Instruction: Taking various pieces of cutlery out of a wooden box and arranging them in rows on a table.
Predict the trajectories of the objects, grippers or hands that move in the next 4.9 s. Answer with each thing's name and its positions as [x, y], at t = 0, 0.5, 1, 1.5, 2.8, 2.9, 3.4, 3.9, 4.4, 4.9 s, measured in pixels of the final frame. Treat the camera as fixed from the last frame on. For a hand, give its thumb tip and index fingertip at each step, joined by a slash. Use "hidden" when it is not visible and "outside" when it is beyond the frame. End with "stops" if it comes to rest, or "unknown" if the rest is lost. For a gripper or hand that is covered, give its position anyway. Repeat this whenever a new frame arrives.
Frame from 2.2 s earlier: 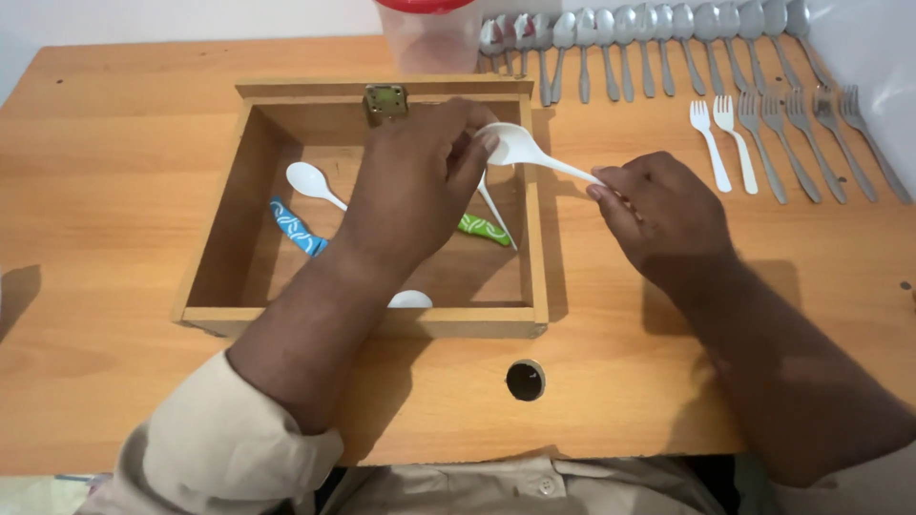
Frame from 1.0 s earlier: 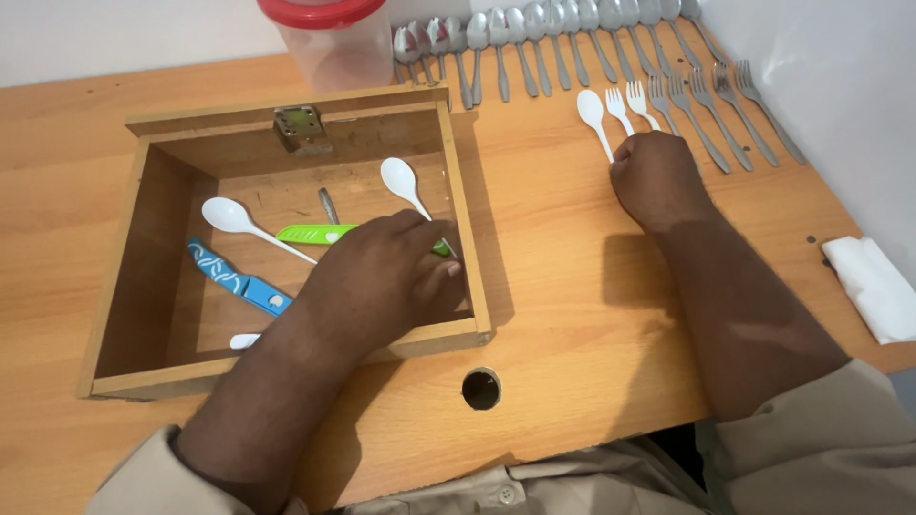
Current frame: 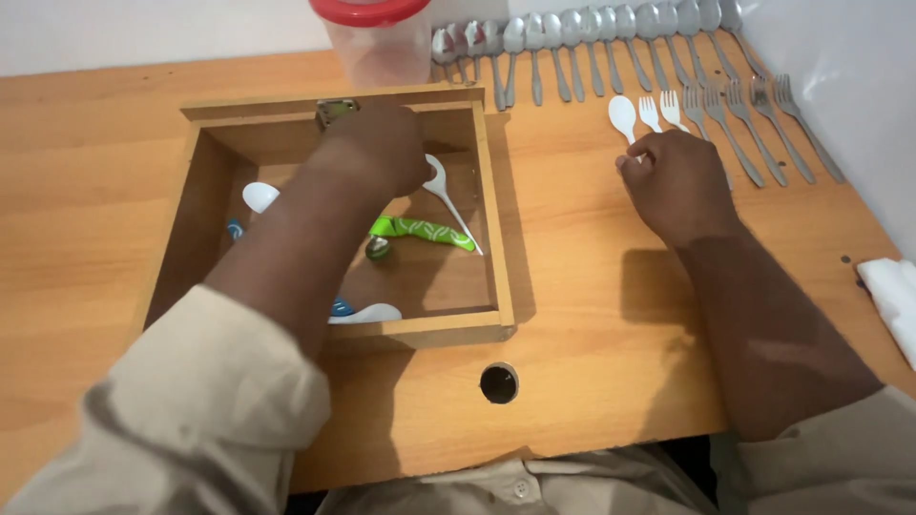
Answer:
white plastic spoon: [448, 203] [452, 184] [490, 123] [567, 98] [606, 139] [606, 139] [599, 141] stops
white plastic spoon: [272, 205] [272, 205] [272, 205] [272, 205] [272, 205] [272, 205] [272, 205] [304, 222] [388, 107] [480, 154]
left hand: [420, 167]/[403, 162] [422, 143]/[420, 138] [446, 77]/[442, 76] [481, 123]/[476, 80] [498, 256]/[469, 254] [498, 256]/[470, 251] [279, 159]/[294, 158] [257, 200]/[252, 189] [338, 43]/[329, 33] [429, 112]/[428, 103]
right hand: [628, 163]/[631, 160] [607, 163]/[614, 164] [534, 207]/[531, 174] [602, 173]/[598, 168] [632, 181]/[626, 188] [629, 179]/[625, 185] [615, 184]/[626, 193] [607, 177]/[624, 184] [548, 190]/[546, 167] [539, 207]/[539, 189]

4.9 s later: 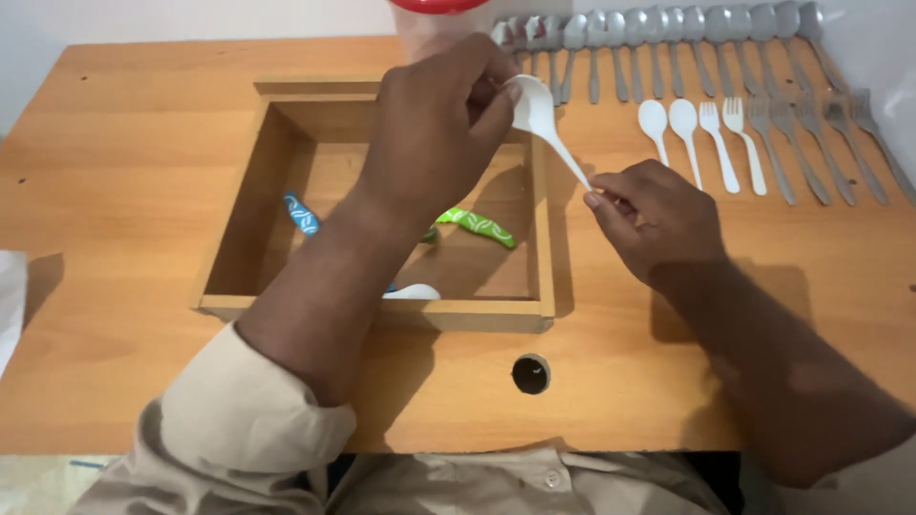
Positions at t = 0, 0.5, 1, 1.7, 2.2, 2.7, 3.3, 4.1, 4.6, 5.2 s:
white plastic spoon: [554, 140] [556, 160] [620, 143] stops
small metal spoon: [431, 235] [431, 235] [431, 235] [431, 235] [431, 235] [431, 235] [427, 192] [533, 169] [564, 174] [605, 175]
left hand: [506, 96]/[507, 86] [518, 125]/[519, 120] [520, 198]/[511, 200] [524, 243]/[502, 253] [528, 247]/[503, 258] [437, 161]/[437, 163] [406, 224]/[400, 207] [483, 136]/[490, 130] [541, 178]/[540, 144] [513, 244]/[519, 215]
right hand: [596, 202]/[598, 184] [591, 211]/[593, 200] [631, 205]/[636, 207] [637, 193]/[638, 182] [636, 186]/[638, 176] [640, 176]/[645, 166] [632, 180]/[636, 179] [598, 186]/[608, 161] [598, 196]/[593, 183] [618, 209]/[614, 203]

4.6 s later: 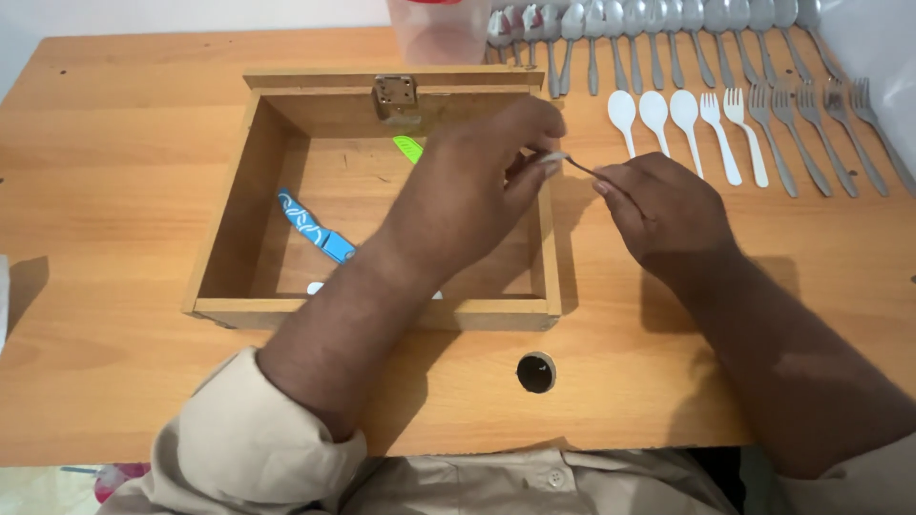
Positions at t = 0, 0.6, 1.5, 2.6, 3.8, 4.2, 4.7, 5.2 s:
small metal spoon: [575, 164] [609, 166] [604, 141] stops
green patterned knife: [412, 152] [412, 152] [412, 152] [412, 152] [412, 152] [412, 152] [454, 188] [411, 150]
left hand: [550, 168]/[551, 132] [518, 237]/[524, 206] [519, 250]/[528, 215] [517, 255]/[525, 221] [516, 254]/[520, 228] [328, 169]/[358, 144] [405, 174]/[428, 160] [366, 161]/[372, 150]
right hand: [605, 187]/[600, 173] [623, 201]/[618, 194] [614, 188]/[609, 175] [633, 180]/[626, 167] [612, 186]/[603, 181] [611, 184]/[603, 148] [618, 182]/[616, 156] [622, 180]/[621, 155]

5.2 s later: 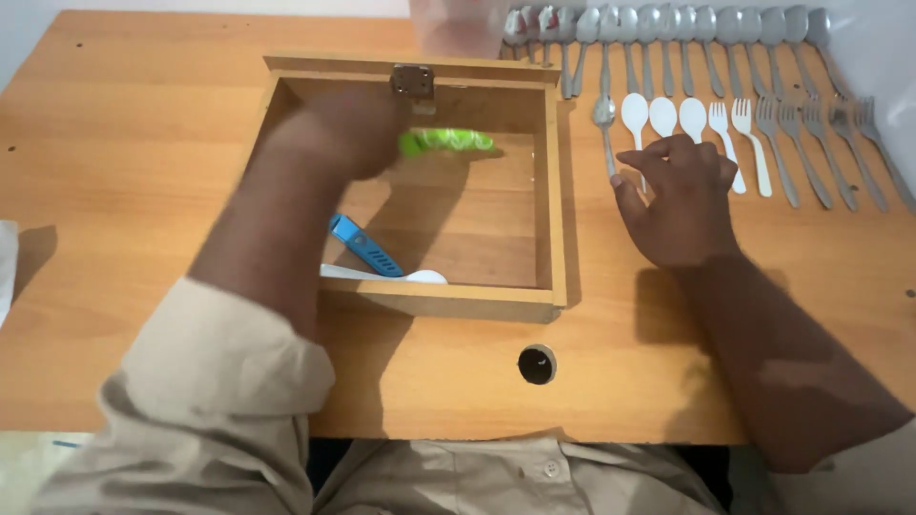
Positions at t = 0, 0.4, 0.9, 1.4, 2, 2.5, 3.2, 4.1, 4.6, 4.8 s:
green patterned knife: [419, 142] [528, 132] [552, 181] [650, 173] [733, 248] [842, 226] [876, 217] [870, 228] stops
left hand: [373, 154]/[379, 143] [499, 145]/[498, 136] [520, 188]/[530, 178] [554, 231]/[557, 212] [559, 252]/[571, 183] [559, 249]/[571, 194] [560, 249]/[566, 199] [459, 219]/[487, 178] [306, 194]/[339, 193] [333, 232]/[349, 218]
right hand: [623, 184]/[623, 159] [616, 173]/[626, 120] [603, 193]/[612, 155] [670, 182]/[654, 160] [733, 281]/[715, 234] [796, 280]/[818, 230] [817, 261]/[849, 224] unknown

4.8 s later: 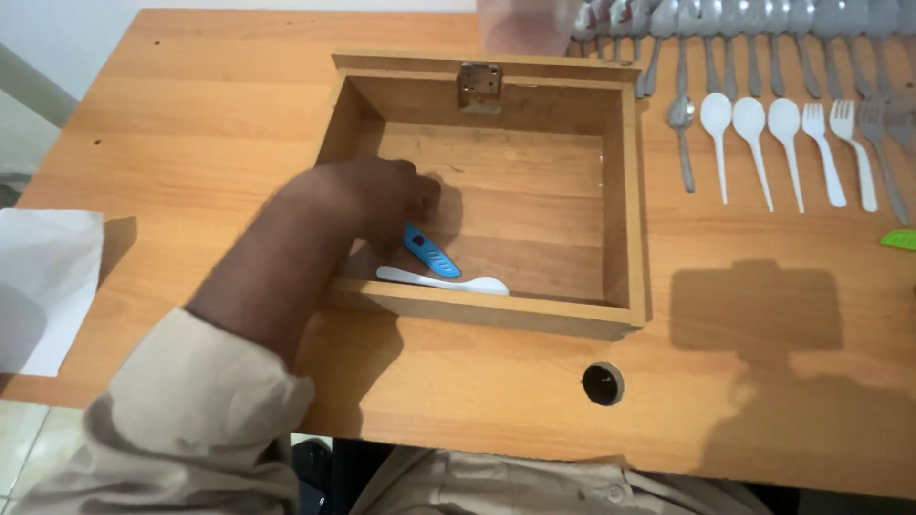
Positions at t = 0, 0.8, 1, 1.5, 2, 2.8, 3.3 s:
blue patterned knife: [411, 236] [637, 162] [648, 190] [757, 228] [752, 249] [806, 240] [810, 245]
left hand: [397, 228]/[412, 214] [638, 174]/[629, 179] [654, 205]/[638, 214] [622, 253]/[627, 212] [613, 264]/[624, 224] [609, 270]/[607, 245] [625, 298]/[574, 306]

